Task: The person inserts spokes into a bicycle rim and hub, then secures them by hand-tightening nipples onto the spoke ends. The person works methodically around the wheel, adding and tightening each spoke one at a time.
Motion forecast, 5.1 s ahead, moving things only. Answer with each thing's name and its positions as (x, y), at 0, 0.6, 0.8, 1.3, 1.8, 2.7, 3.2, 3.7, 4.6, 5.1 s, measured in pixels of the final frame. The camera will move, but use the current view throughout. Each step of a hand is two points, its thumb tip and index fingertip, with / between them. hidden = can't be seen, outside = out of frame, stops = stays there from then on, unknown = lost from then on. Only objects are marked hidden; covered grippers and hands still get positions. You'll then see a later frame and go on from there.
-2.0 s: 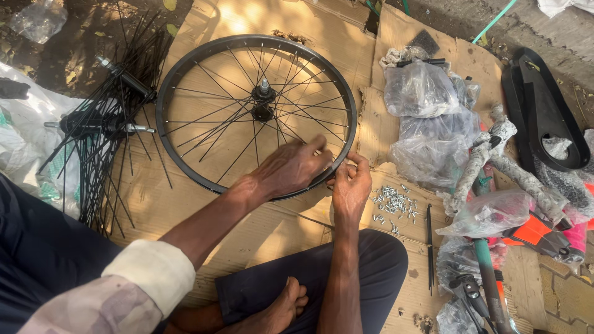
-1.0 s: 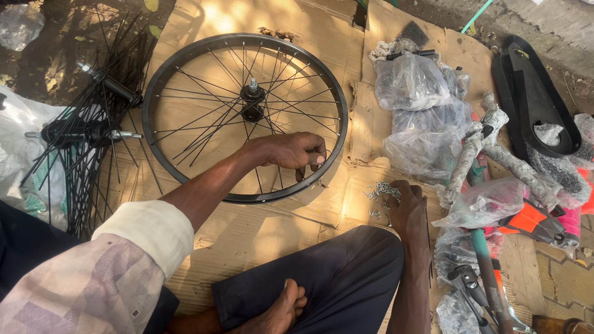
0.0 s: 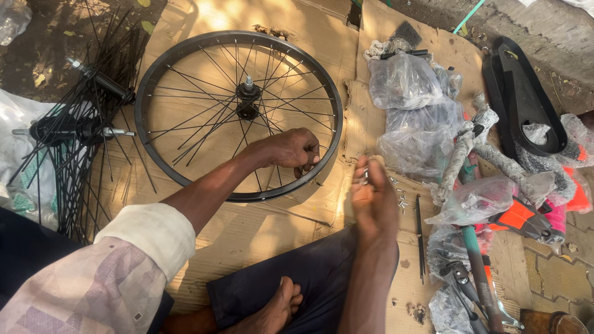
small bunch of silver spoke nipples: (366, 175) (340, 175) (340, 177) (341, 179) hidden hidden hidden hidden hidden (335, 181)
left hand: (319, 159)/(312, 166) (316, 156)/(313, 162) (316, 157)/(313, 163) (316, 158)/(314, 164) (321, 157)/(316, 158) (330, 150)/(328, 138) (327, 151)/(327, 135) (326, 153)/(328, 138) (316, 163)/(312, 159) (312, 157)/(314, 153)
right hand: (374, 166)/(371, 161) (323, 165)/(327, 163) (322, 167)/(326, 166) (323, 165)/(328, 165) (321, 163)/(320, 162) (320, 167)/(323, 161) (334, 172)/(336, 165) (330, 168)/(323, 176) (334, 161)/(332, 157) (315, 173)/(323, 173)

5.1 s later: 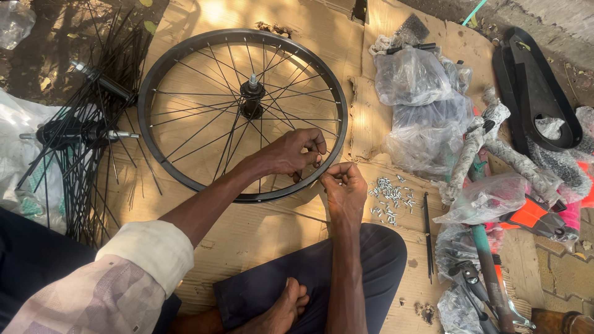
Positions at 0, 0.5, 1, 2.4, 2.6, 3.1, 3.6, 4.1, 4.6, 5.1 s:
left hand: (318, 157)/(319, 153) (317, 156)/(320, 152) (318, 155)/(320, 152) (324, 159)/(328, 144) (330, 155)/(334, 141) (326, 154)/(331, 141) (326, 155)/(332, 138) (325, 155)/(328, 132) (329, 153)/(331, 132) (329, 153)/(324, 136)
right hand: (321, 173)/(328, 173) (322, 173)/(328, 174) (321, 171)/(328, 171) (323, 167)/(321, 166) (323, 169)/(325, 164) (323, 167)/(323, 167) (324, 168)/(324, 165) (326, 164)/(324, 164) (338, 151)/(337, 149) (337, 152)/(335, 154)

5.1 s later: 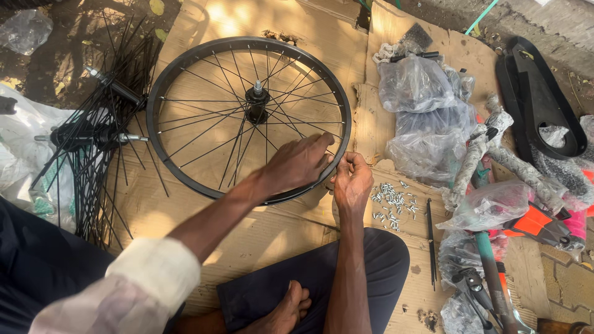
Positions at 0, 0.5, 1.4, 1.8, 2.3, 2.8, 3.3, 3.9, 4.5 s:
left hand: (333, 158)/(328, 141) (314, 192)/(306, 181) (310, 194)/(304, 185) (316, 187)/(305, 177) (214, 136)/(211, 128) (287, 156)/(272, 159) (316, 165)/(312, 160) (326, 161)/(321, 169) (324, 164)/(321, 171)
right hand: (341, 157)/(338, 159) (338, 158)/(338, 155) (337, 160)/(340, 155) (351, 166)/(348, 162) (334, 181)/(334, 182) (316, 182)/(316, 188) (343, 163)/(337, 165) (332, 173)/(335, 169) (328, 173)/(335, 170)

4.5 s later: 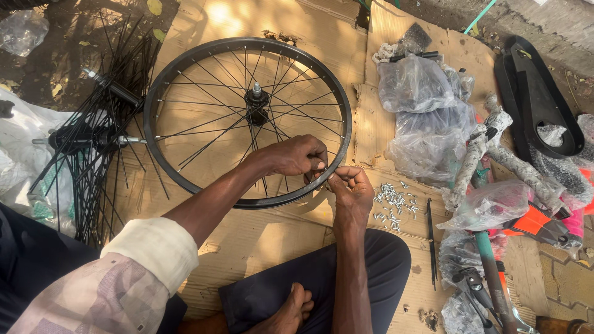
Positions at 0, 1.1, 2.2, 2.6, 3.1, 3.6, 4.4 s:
left hand: (326, 165)/(323, 172) (337, 161)/(338, 144) (319, 127)/(316, 117) (332, 168)/(330, 152) (335, 163)/(336, 146) (331, 164)/(335, 145) (300, 205)/(302, 184)
right hand: (329, 174)/(336, 172) (329, 170)/(327, 168) (328, 172)/(329, 168) (330, 174)/(329, 171) (341, 155)/(340, 155) (340, 158)/(342, 147) (346, 157)/(349, 151)

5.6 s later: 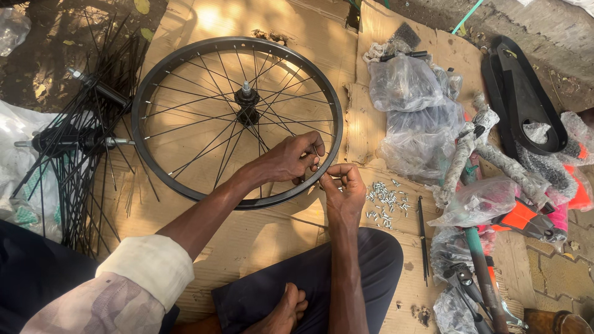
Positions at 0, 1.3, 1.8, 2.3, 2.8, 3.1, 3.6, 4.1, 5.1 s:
small bunch of silver spoke nipples: (341, 186) hidden hidden hidden hidden hidden hidden (339, 199) hidden
left hand: (318, 161)/(318, 156) (327, 159)/(327, 145) (323, 159)/(322, 149) (326, 178)/(336, 158) (330, 166)/(331, 153) (304, 149)/(307, 133) (257, 151)/(247, 121) (264, 119)/(266, 122) (260, 146)/(254, 137)
right hand: (319, 171)/(327, 172) (333, 156)/(331, 154) (329, 159)/(330, 159) (335, 163)/(334, 163) (333, 167)/(334, 162) (333, 168)/(333, 164) (350, 183)/(349, 171) (343, 178)/(338, 174) (341, 156)/(335, 161)

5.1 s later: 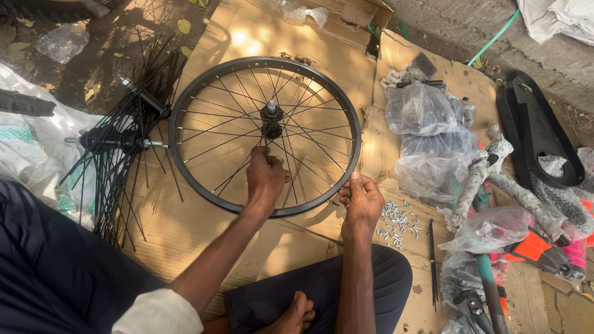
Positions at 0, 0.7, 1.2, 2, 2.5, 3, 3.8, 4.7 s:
left hand: (281, 157)/(275, 149) (300, 159)/(302, 167) (318, 173)/(291, 168) (334, 179)/(330, 185) (337, 175)/(332, 181) (336, 176)/(331, 183) (346, 172)/(347, 160) (336, 174)/(340, 167)
right hand: (355, 172)/(350, 177) (354, 169)/(349, 173) (358, 167)/(354, 169) (368, 172)/(367, 168) (341, 187)/(346, 185) (337, 186)/(345, 185) (339, 186)/(340, 181) (338, 180)/(336, 182)

